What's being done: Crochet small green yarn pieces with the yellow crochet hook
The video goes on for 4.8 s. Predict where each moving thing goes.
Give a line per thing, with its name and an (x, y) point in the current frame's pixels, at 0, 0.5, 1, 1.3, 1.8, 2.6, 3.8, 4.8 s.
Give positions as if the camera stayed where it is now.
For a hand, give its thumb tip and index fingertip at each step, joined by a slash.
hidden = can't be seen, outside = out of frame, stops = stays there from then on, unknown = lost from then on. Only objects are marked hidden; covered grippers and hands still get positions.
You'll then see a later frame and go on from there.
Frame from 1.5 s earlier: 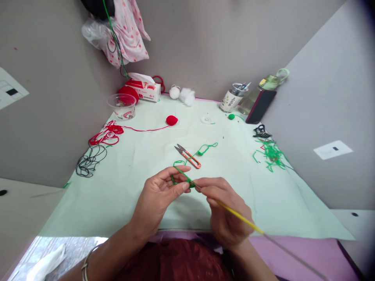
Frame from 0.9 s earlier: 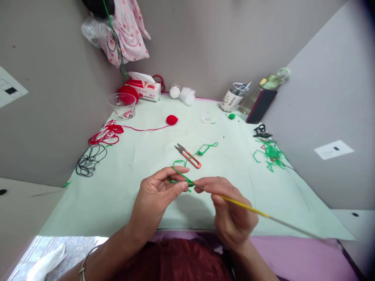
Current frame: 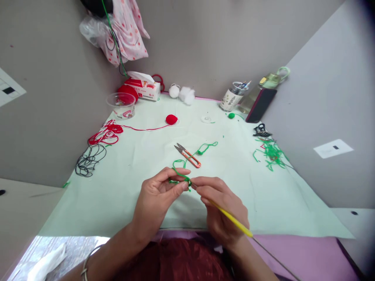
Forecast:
yellow crochet hook: (233, 220) (219, 230) (223, 217) (218, 223) (212, 227) (202, 219) (224, 178) (227, 176)
left hand: (190, 181)/(190, 173) (188, 178)/(186, 167) (187, 176)/(185, 162) (188, 177)/(186, 164) (188, 175)/(186, 162) (192, 178)/(190, 162) (194, 181)/(192, 163) (196, 185)/(195, 169)
right hand: (204, 195)/(194, 195) (195, 194)/(185, 191) (196, 190)/(187, 188) (194, 190)/(184, 190) (190, 192)/(181, 187) (194, 190)/(185, 183) (204, 176)/(195, 176) (210, 175)/(203, 178)

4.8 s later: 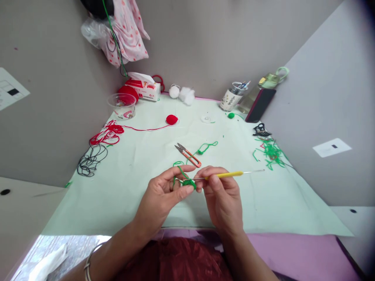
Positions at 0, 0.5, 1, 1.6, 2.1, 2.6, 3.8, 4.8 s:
yellow crochet hook: (227, 175) (224, 200) (245, 182) (227, 167) (208, 149) (183, 159) (197, 184) (204, 157)
small green crochet piece: (189, 183) (191, 183) (186, 178) (193, 181) (184, 141) (172, 147) (189, 170) (182, 154)
orange thread snips: (189, 155) (189, 155) (189, 155) (189, 155) (200, 151) (209, 148) (199, 155) (203, 144)
left hand: (197, 183)/(195, 168) (192, 176)/(192, 163) (191, 173)/(192, 160) (196, 175)/(195, 169) (186, 136)/(181, 138) (176, 141)/(174, 138) (195, 166)/(198, 148) (187, 152)/(185, 149)
right hand: (211, 174)/(204, 176) (201, 184)/(194, 179) (213, 175)/(205, 174) (208, 166)/(202, 168) (191, 154)/(191, 156) (213, 151)/(202, 142) (198, 154)/(191, 159) (198, 147)/(202, 154)

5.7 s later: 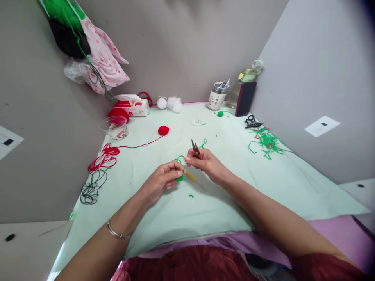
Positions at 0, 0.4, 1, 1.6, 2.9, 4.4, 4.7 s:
small green crochet piece: (179, 177) (175, 177) (172, 166) (175, 166) (181, 166) stops
orange thread snips: (196, 151) (195, 152) (186, 160) (191, 160) (215, 168) stops
left hand: (185, 170)/(183, 173) (183, 170)/(180, 175) (174, 159)/(173, 163) (177, 160)/(182, 162) (182, 167)/(182, 158) (183, 168)/(183, 160) (182, 168)/(181, 161)
right hand: (182, 158)/(191, 165) (180, 159)/(190, 167) (183, 159)/(184, 171) (189, 161)/(194, 170) (180, 166)/(183, 166) (182, 168)/(184, 168) (180, 166)/(183, 165)

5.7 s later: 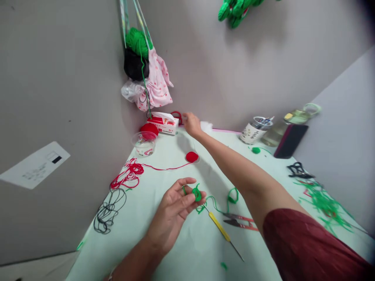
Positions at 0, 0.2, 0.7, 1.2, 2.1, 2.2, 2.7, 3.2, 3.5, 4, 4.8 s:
small green crochet piece: (197, 194) (189, 185) (187, 182) (191, 193) (197, 206) (197, 207) (206, 216) (203, 206) (206, 206) stops
red-handled scissors: (176, 118) (175, 116) (178, 118) (201, 144) (203, 229) (218, 218) (242, 201) (237, 206) stops
left hand: (197, 192)/(195, 181) (188, 182)/(187, 175) (186, 178)/(186, 175) (190, 188)/(192, 183) (196, 200)/(196, 196) (196, 201)/(196, 197) (209, 209)/(204, 208) (207, 208)/(205, 201) (208, 207)/(205, 200) stops
right hand: (182, 119)/(180, 117) (180, 115)/(175, 113) (185, 111)/(180, 112) (217, 144)/(220, 146) (217, 236)/(207, 224) (230, 229)/(218, 211) (237, 212)/(236, 193) (240, 210)/(235, 197) (239, 211)/(234, 198) (238, 210)/(233, 197) (246, 213)/(235, 204)

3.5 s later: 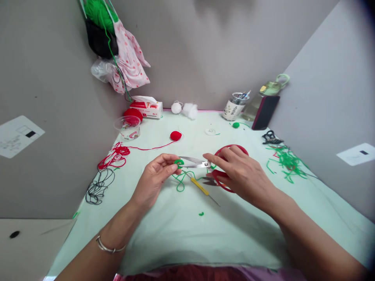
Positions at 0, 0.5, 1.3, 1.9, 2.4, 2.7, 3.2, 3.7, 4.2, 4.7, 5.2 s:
small green crochet piece: (179, 164) (181, 164) (181, 164) (182, 166) (183, 166) (184, 167) (185, 170) (184, 173) (184, 177) stops
red-handled scissors: (209, 165) (208, 164) (208, 166) (208, 167) (208, 167) (208, 167) (209, 169) (204, 172) (204, 175) stops
left hand: (181, 164)/(179, 160) (182, 164)/(181, 160) (182, 165)/(180, 160) (184, 166)/(181, 164) (184, 167)/(182, 161) (186, 169)/(184, 164) (186, 171)/(185, 168) (186, 171)/(187, 171) (188, 173)/(187, 175) stops
right hand: (211, 168)/(207, 159) (210, 167)/(206, 158) (216, 168)/(207, 162) (217, 169)/(207, 162) (216, 169)/(206, 161) (214, 171)/(206, 163) (215, 168)/(207, 158) (214, 170)/(203, 161) (207, 176)/(202, 167) (210, 175)/(200, 165) (200, 181)/(196, 169)

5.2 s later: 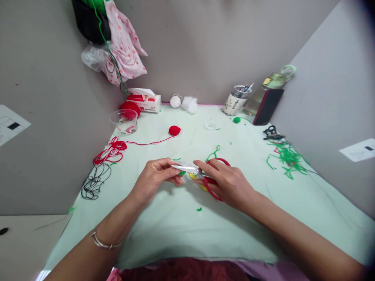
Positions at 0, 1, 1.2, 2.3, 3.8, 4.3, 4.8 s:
small green crochet piece: (182, 172) (184, 175) (183, 173) (185, 168) (184, 169) (174, 160) (171, 156)
red-handled scissors: (200, 171) (197, 173) (196, 171) (192, 164) (207, 148) (190, 119) hidden
left hand: (183, 169)/(183, 171) (185, 173)/(187, 172) (185, 170)/(185, 171) (186, 168)/(183, 171) (186, 165)/(182, 168) (174, 155)/(173, 159) (170, 152)/(169, 157)
right hand: (198, 177)/(195, 164) (194, 181)/(192, 164) (191, 181)/(190, 165) (185, 171)/(184, 163) (198, 154)/(197, 148) (188, 125)/(189, 119) unknown

